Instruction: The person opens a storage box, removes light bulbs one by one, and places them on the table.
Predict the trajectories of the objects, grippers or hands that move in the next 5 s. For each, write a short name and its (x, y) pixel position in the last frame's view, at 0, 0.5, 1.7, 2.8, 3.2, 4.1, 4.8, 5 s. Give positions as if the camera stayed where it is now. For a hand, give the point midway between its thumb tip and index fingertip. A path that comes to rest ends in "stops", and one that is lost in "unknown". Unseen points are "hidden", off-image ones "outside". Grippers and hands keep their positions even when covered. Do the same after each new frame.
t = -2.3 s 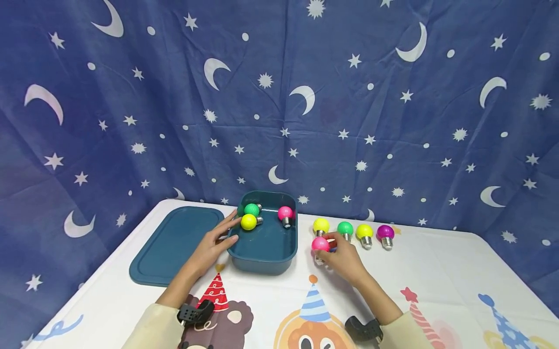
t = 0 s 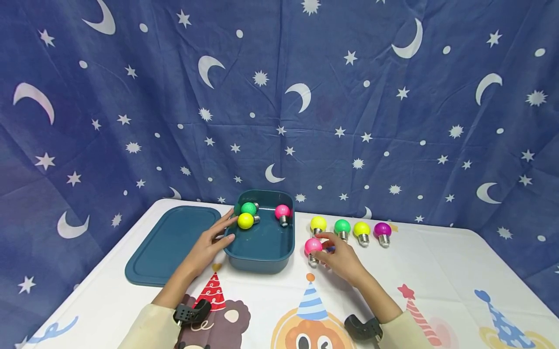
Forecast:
right hand: (313, 245) (316, 246) (317, 247) (315, 246) (314, 246) (317, 234) (275, 204) (270, 202)

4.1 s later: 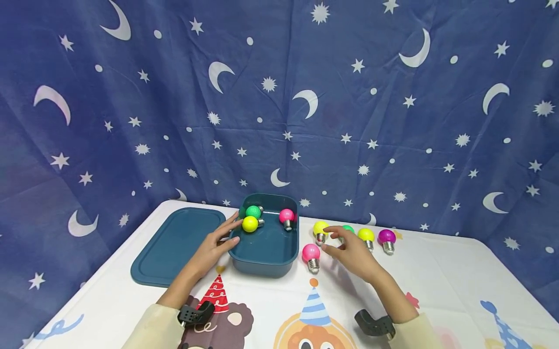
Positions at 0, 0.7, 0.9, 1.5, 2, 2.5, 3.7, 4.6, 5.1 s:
pink light bulb: (286, 218) (286, 218) (283, 218) (274, 222) (268, 226) (266, 234) (319, 228) (342, 258) (345, 261)
right hand: (321, 238) (280, 208) (275, 206) (274, 213) (264, 226) (261, 234) (314, 224) (338, 254) (342, 256)

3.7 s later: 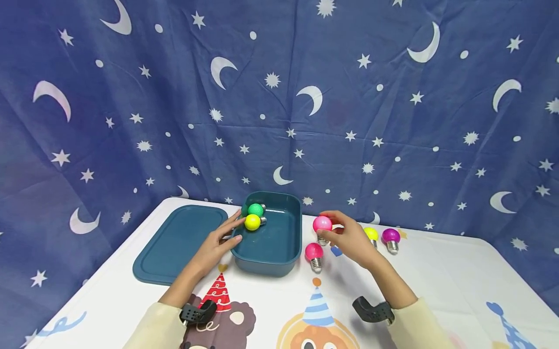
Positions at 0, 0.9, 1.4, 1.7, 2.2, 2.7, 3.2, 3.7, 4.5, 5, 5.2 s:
pink light bulb: (322, 227) (346, 258) stops
right hand: (318, 224) (342, 253) (345, 256) (345, 256) (346, 254) (348, 252) (351, 248) (341, 239) (287, 224) (263, 223) (256, 225)

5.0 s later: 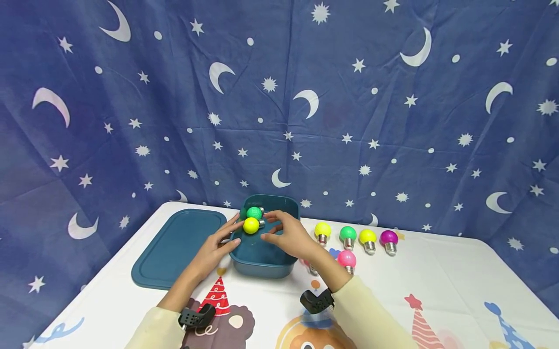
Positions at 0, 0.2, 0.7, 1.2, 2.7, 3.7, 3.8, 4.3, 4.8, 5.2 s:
yellow light bulb: (252, 225) (252, 225) (252, 225) (251, 227) (251, 237) (266, 229) (271, 229) (313, 230) (347, 233) (371, 240)
right hand: (261, 226) (255, 227) (249, 230) (253, 229) (251, 237) (265, 229) (270, 229) (312, 232) (346, 235) (367, 240)

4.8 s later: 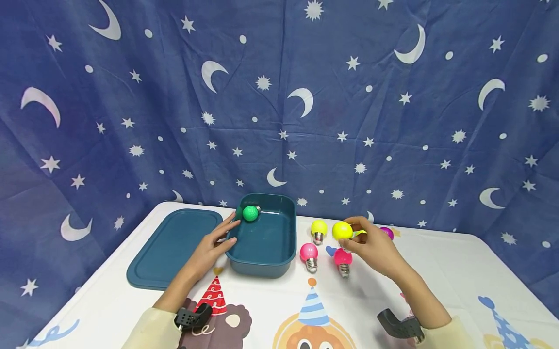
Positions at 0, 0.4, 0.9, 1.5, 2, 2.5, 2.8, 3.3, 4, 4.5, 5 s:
yellow light bulb: (342, 232) (366, 238) (374, 256) (370, 260) stops
right hand: (342, 233) (362, 237) (370, 254) (367, 260) (367, 259) (367, 258) (368, 257) (375, 248) (332, 231) (289, 226) (263, 224)

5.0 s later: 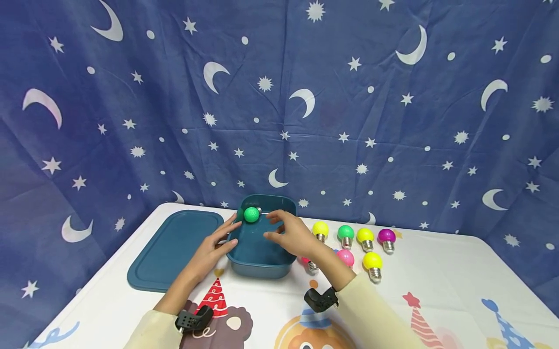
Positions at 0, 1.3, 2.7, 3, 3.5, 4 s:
green light bulb: (252, 214) (252, 214) (252, 219) (252, 225) (247, 232) (247, 233)
right hand: (265, 225) (250, 219) (255, 219) (252, 225) (249, 234) (243, 233)

